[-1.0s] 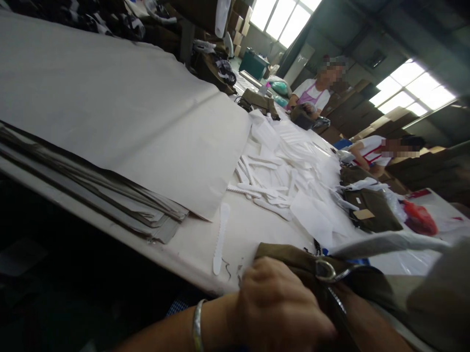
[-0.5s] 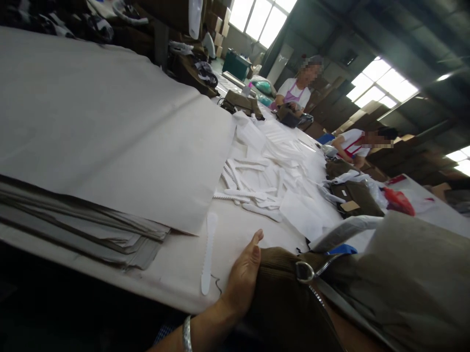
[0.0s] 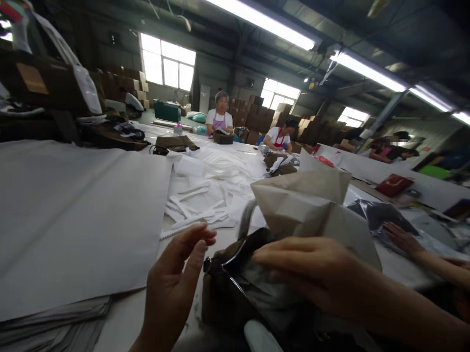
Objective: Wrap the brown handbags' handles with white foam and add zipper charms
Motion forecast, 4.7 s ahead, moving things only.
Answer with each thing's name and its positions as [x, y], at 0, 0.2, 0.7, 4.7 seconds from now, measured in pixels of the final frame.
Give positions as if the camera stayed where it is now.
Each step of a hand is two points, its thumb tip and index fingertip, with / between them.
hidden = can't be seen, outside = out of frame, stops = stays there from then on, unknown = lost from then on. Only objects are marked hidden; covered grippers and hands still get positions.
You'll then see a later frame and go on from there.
grey stuffing paper: hidden [342, 236] [366, 234] hidden
left hand: [206, 246]/[207, 232] [338, 271]/[324, 222] [328, 261]/[328, 200] [298, 270]/[273, 268]

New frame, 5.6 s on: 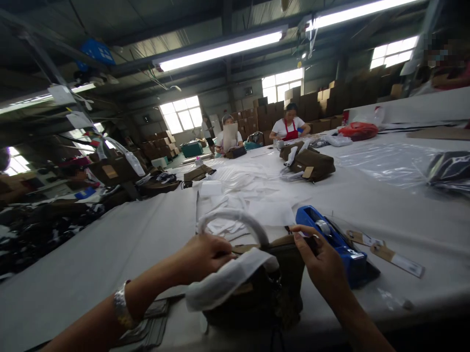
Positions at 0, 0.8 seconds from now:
brown handbag: [253, 286] [242, 278]
left hand: [231, 255]/[225, 263] [222, 265]/[225, 246]
right hand: [298, 234]/[294, 231] [280, 257]/[278, 243]

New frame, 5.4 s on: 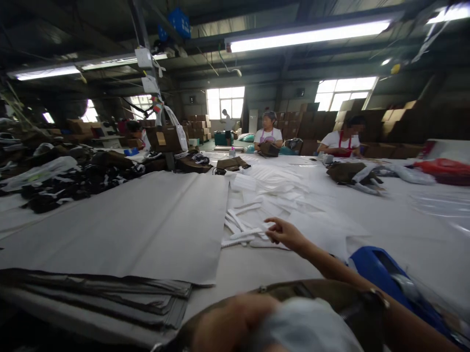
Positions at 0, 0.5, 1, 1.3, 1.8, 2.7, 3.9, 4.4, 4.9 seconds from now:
brown handbag: hidden [350, 314] outside outside [320, 324] [339, 342] outside stops
white serrated strip: [250, 232] outside outside [409, 334] [347, 302] [329, 337] [332, 261] [336, 257] [339, 250]
right hand: [265, 233]/[265, 230] outside/[457, 330] outside [366, 316]/[338, 295] outside [336, 316]/[311, 325] [376, 301]/[342, 254] [373, 277]/[367, 309] [363, 266]/[363, 266]

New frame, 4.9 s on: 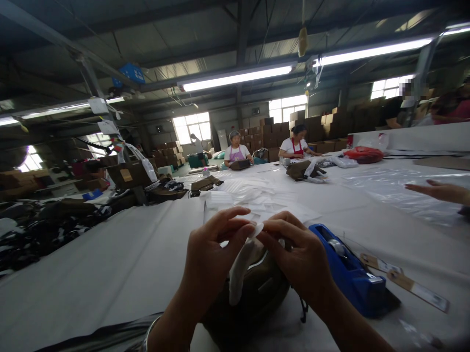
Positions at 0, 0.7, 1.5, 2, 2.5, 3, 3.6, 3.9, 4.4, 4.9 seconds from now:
brown handbag: [250, 298] [250, 298] [236, 285] [233, 273] stops
white serrated strip: [253, 229] [217, 260] stops
leopard-print bag charm: hidden hidden [266, 326] [266, 326] [270, 317] [274, 310] [274, 311] [276, 308] [276, 310] [272, 302]
left hand: [253, 229]/[248, 214] [255, 243]/[246, 215] [217, 272]/[201, 245] unknown
right hand: [258, 234]/[259, 233] [298, 258]/[293, 245] [308, 290]/[302, 288] [289, 255]/[286, 256] [292, 260]/[285, 267] [366, 287]/[349, 297] [331, 293]/[317, 288] [301, 327]/[292, 306] [316, 263]/[312, 261] [291, 342]/[284, 337]

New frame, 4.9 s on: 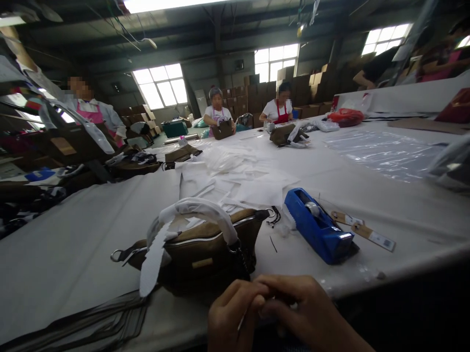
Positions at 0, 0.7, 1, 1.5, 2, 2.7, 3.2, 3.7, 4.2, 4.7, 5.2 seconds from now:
leopard-print bag charm: [245, 275] [242, 264] [248, 267] [242, 283] [249, 279] [237, 270] [237, 270] [237, 276] [238, 275] [239, 272] [239, 269]
left hand: [259, 299]/[269, 294] [240, 268]/[230, 249] [234, 275]/[229, 255] [232, 271]/[229, 259] [229, 273]/[231, 261] [235, 276]/[228, 266] [233, 279]/[226, 265] [230, 280]/[226, 269] [226, 274]/[227, 266] [222, 271]/[225, 259] [224, 270]/[228, 257]
right hand: [262, 311]/[255, 307] [252, 269]/[244, 270] [257, 268]/[253, 279] [262, 276]/[255, 279] [256, 281]/[252, 295] [275, 272]/[264, 263] [266, 271]/[254, 266] [260, 278]/[250, 273] [267, 278]/[258, 274] [260, 265]/[251, 261] [250, 255]/[244, 250]

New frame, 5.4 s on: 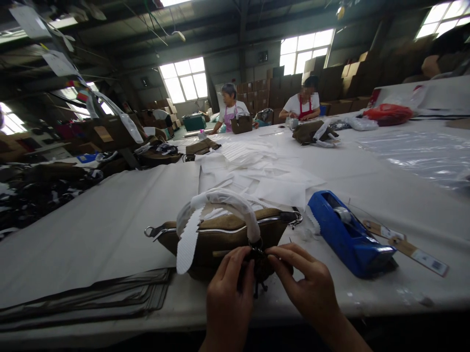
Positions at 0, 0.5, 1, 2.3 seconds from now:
leopard-print bag charm: [261, 266] [261, 265] [262, 267] [274, 260]
left hand: [247, 264]/[250, 252] [246, 262]/[251, 250] [249, 265]/[255, 255] [252, 262]/[260, 248]
right hand: [273, 257]/[267, 251] [272, 254]/[266, 251] [270, 254]/[265, 252] [282, 252]/[270, 254]

